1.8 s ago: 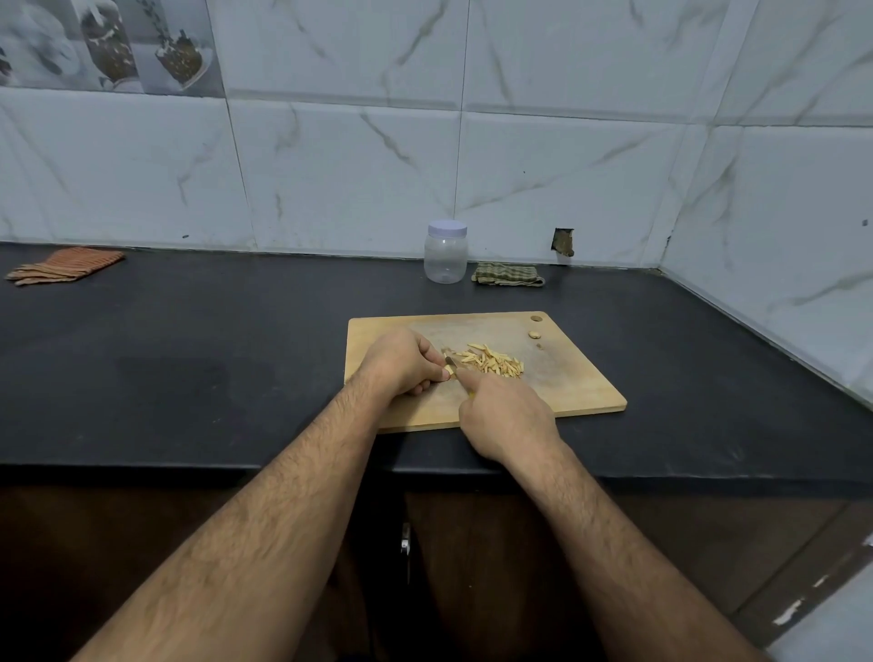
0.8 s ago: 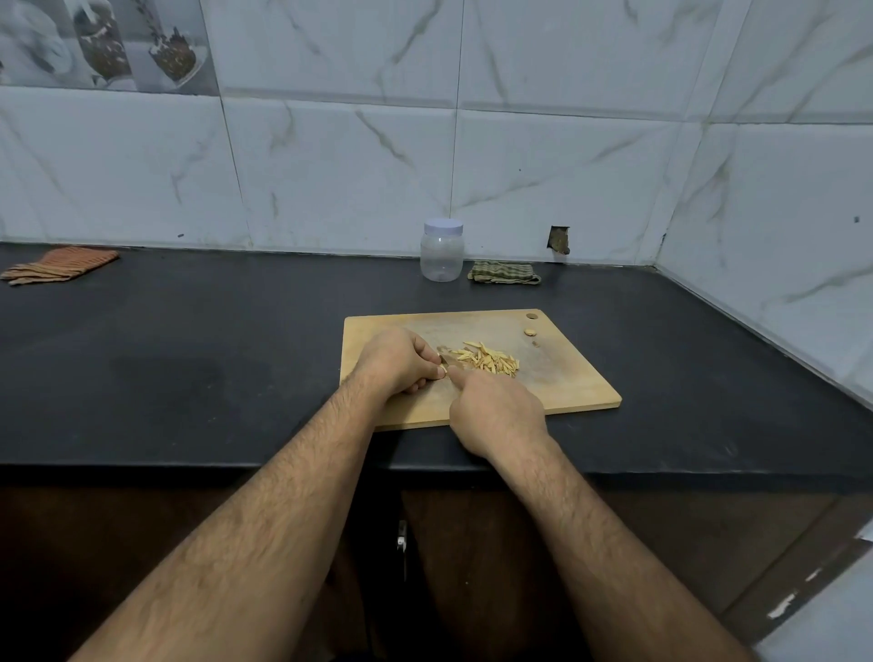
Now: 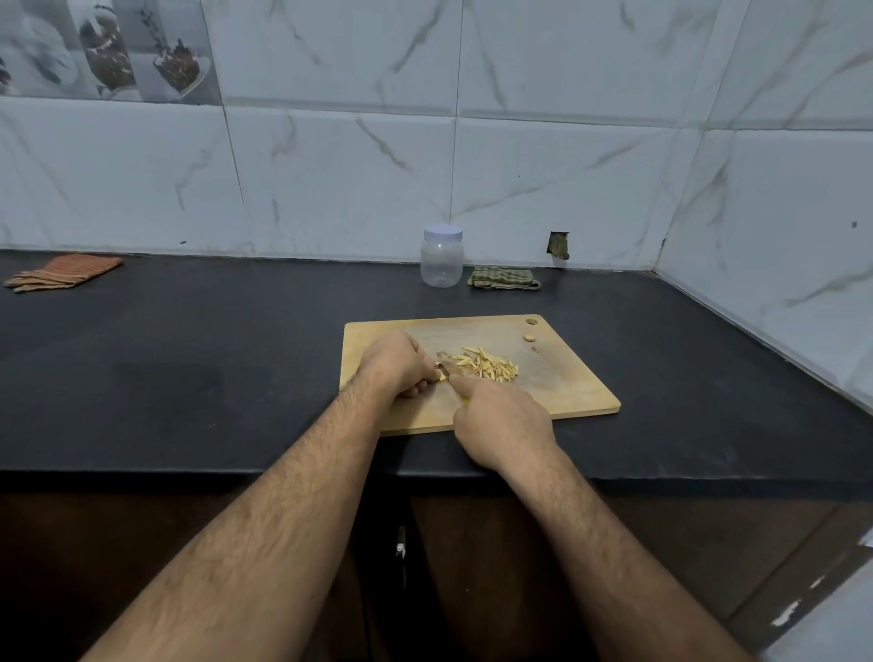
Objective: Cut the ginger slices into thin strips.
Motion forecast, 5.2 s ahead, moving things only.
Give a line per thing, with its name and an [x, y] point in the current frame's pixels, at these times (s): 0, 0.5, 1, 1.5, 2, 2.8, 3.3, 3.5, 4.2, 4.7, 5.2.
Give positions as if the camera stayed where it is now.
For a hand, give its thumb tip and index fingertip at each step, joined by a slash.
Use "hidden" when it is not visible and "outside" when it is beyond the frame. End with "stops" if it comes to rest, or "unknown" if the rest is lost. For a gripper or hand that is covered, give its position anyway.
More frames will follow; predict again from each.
small knife with yellow handle: [449, 377] [456, 387] [448, 376] [446, 377] [453, 388] [443, 380] [446, 390] [453, 383] [462, 374] [463, 359] [454, 370]
left hand: [438, 375]/[435, 377] [438, 375]/[437, 375] [435, 376]/[436, 377] [434, 376]/[436, 378] [436, 374]/[436, 377] [434, 374]/[434, 379] [435, 373]/[433, 376] [435, 374]/[432, 377] [402, 347]/[414, 349] [393, 352]/[398, 345] [408, 352]/[406, 356]
right hand: [473, 405]/[449, 363] [480, 417]/[457, 379] [465, 402]/[447, 364] [465, 402]/[444, 362] [477, 422]/[454, 382] [457, 415]/[446, 377] [461, 436]/[443, 388] [470, 424]/[451, 388] [482, 403]/[462, 364] [481, 389]/[462, 355] [467, 389]/[448, 354]

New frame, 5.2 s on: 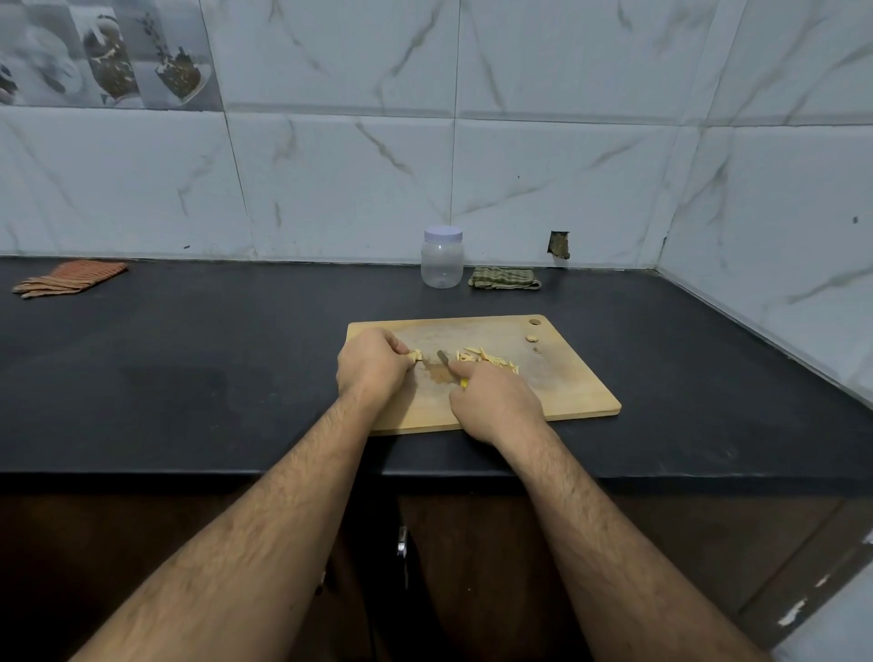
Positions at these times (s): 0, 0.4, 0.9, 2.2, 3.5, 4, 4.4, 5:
small knife with yellow handle: [453, 370] [462, 376] [459, 391] [451, 384] stops
ginger slice: [415, 356] [438, 366] [438, 377] stops
left hand: [408, 352]/[406, 357] [429, 366]/[427, 373] [423, 370]/[434, 377] [435, 377]/[435, 375] stops
right hand: [466, 389]/[447, 354] [466, 391]/[450, 360] [467, 408]/[452, 368] [464, 402]/[445, 365] [458, 401]/[444, 361] [467, 415]/[454, 374] [458, 404]/[445, 365] [468, 414]/[454, 370]

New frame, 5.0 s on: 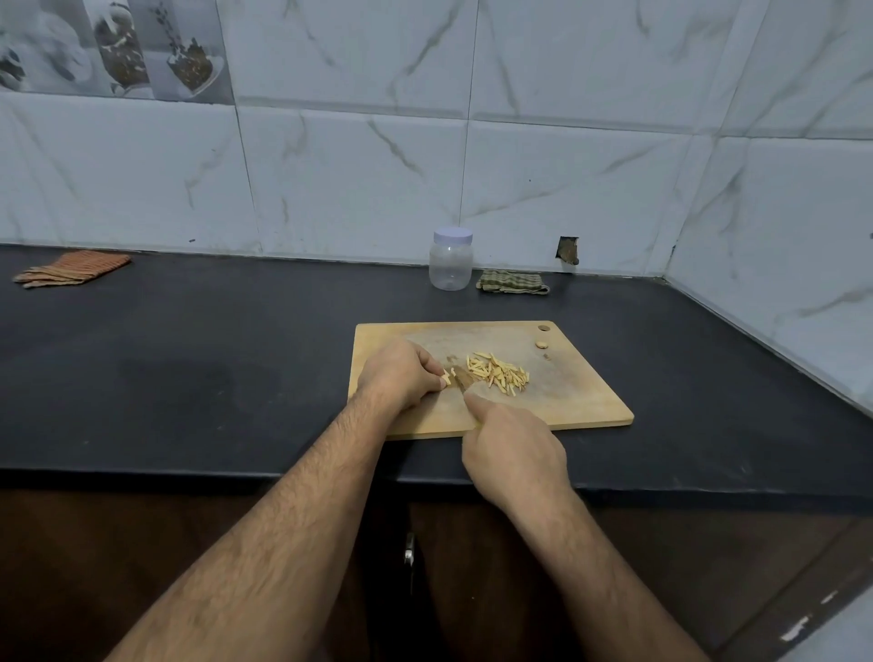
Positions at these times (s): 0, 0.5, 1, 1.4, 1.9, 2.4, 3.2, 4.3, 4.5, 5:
small knife with yellow handle: [464, 390] [453, 384] [459, 385] [452, 383] [462, 387] [453, 387] [456, 385] [465, 391] [458, 388] [485, 378]
left hand: [445, 379]/[444, 379] [441, 379]/[444, 374] [442, 380]/[443, 378] [443, 380]/[439, 379] [443, 385]/[444, 380] [438, 376]/[438, 381] [440, 378]/[435, 383] [437, 377]/[434, 381] [421, 374]/[428, 378] [400, 357]/[414, 353]
right hand: [481, 421]/[466, 376] [467, 409]/[451, 368] [474, 411]/[460, 369] [467, 411]/[451, 369] [482, 419]/[468, 372] [468, 413]/[452, 371] [473, 415]/[459, 372] [482, 418]/[469, 377] [471, 409]/[456, 367] [505, 405]/[484, 368]

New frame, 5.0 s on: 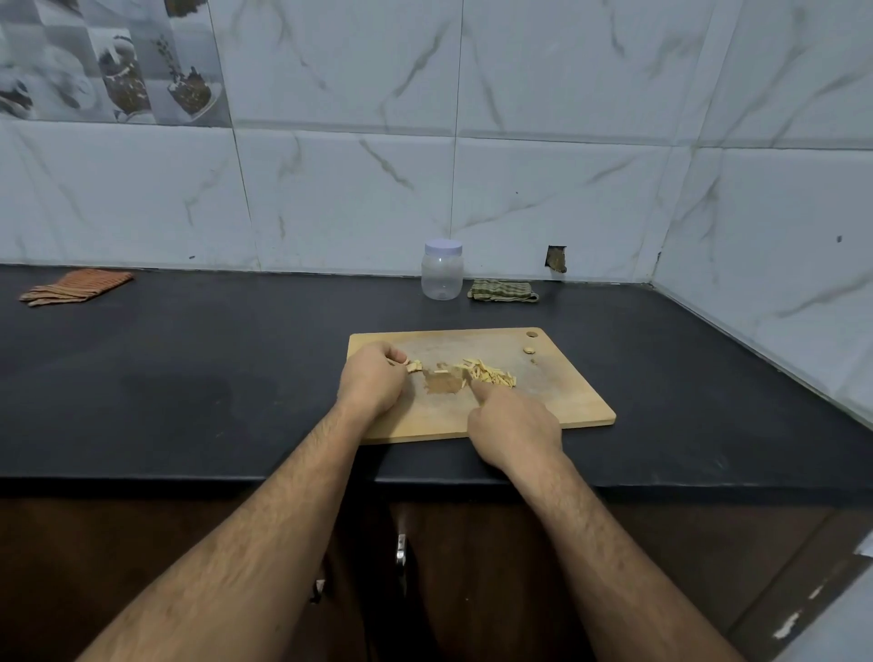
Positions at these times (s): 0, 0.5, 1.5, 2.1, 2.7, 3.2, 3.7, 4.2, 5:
small knife with yellow handle: [471, 382] [463, 378] [460, 386] [452, 387] [452, 389] [459, 396] [448, 387] [455, 394] [445, 389]
ginger slice: [413, 366] [415, 366] [440, 384] stops
left hand: [391, 364]/[405, 360] [412, 359]/[414, 360] [432, 369]/[435, 375] [437, 380]/[437, 381] stops
right hand: [490, 407]/[471, 373] [478, 403]/[461, 377] [474, 405]/[451, 372] [468, 405]/[449, 371] [467, 405]/[446, 374] [480, 420]/[457, 390] [461, 406]/[444, 374] [469, 414]/[455, 377] [460, 408]/[444, 374]

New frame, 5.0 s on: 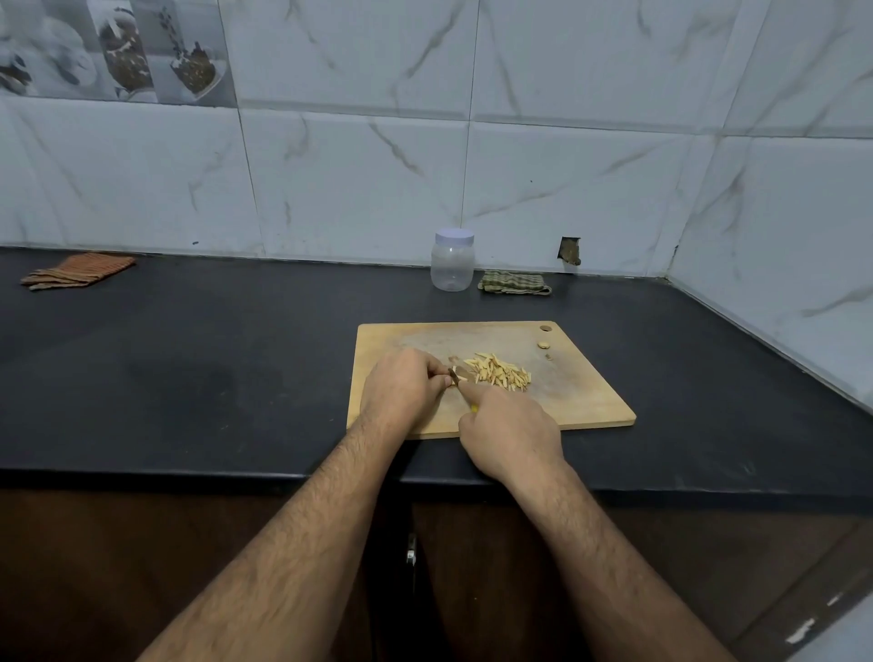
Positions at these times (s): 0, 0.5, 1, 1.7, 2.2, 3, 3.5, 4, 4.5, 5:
right hand: [476, 406]/[458, 370] [480, 425]/[460, 380] [473, 410]/[456, 368] [480, 410]/[463, 369] [468, 408]/[451, 368] [476, 415]/[460, 376] [468, 410]/[455, 371] [466, 415]/[447, 383] [480, 419]/[465, 378] [476, 407]/[459, 365]

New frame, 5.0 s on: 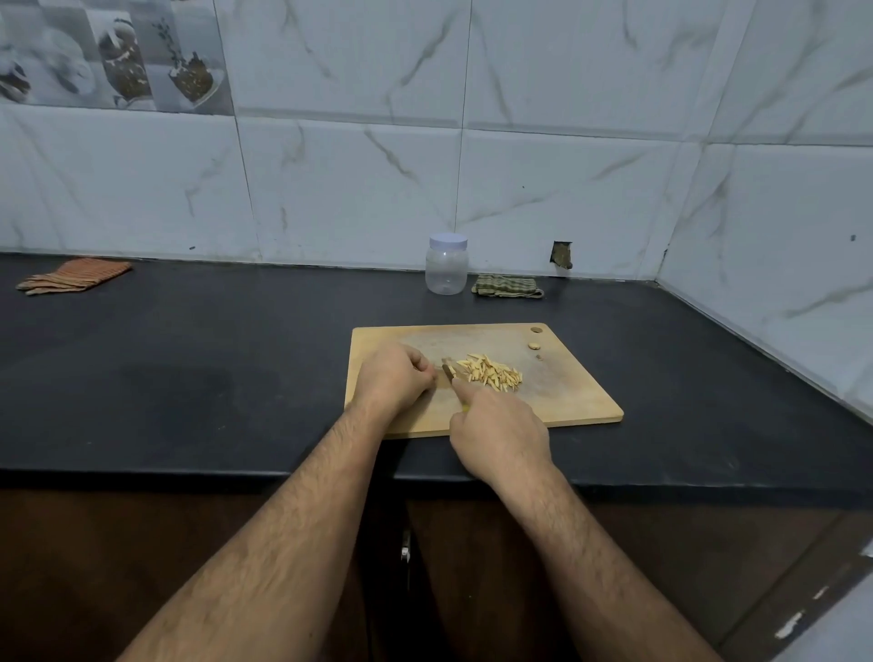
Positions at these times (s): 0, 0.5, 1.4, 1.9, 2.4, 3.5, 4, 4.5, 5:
small knife with yellow handle: [453, 378] [432, 380] [459, 387] [462, 395] [458, 391] [461, 387] [453, 387] stops
ginger slice: hidden [420, 362] [422, 362] [440, 377] stops
left hand: [428, 376]/[431, 384] [387, 357]/[402, 348] [413, 351]/[413, 359] [429, 370]/[421, 378] [436, 378]/[436, 377] [442, 382]/[427, 377] [442, 381]/[427, 376] [437, 379]/[432, 376] [439, 379]/[425, 374]
right hand: [468, 405]/[452, 365] [450, 408]/[430, 374] [469, 404]/[456, 369] [472, 422]/[454, 387] [468, 409]/[450, 371] [472, 407]/[456, 371] [463, 406]/[445, 370] [471, 411]/[454, 373] [463, 407]/[446, 371]

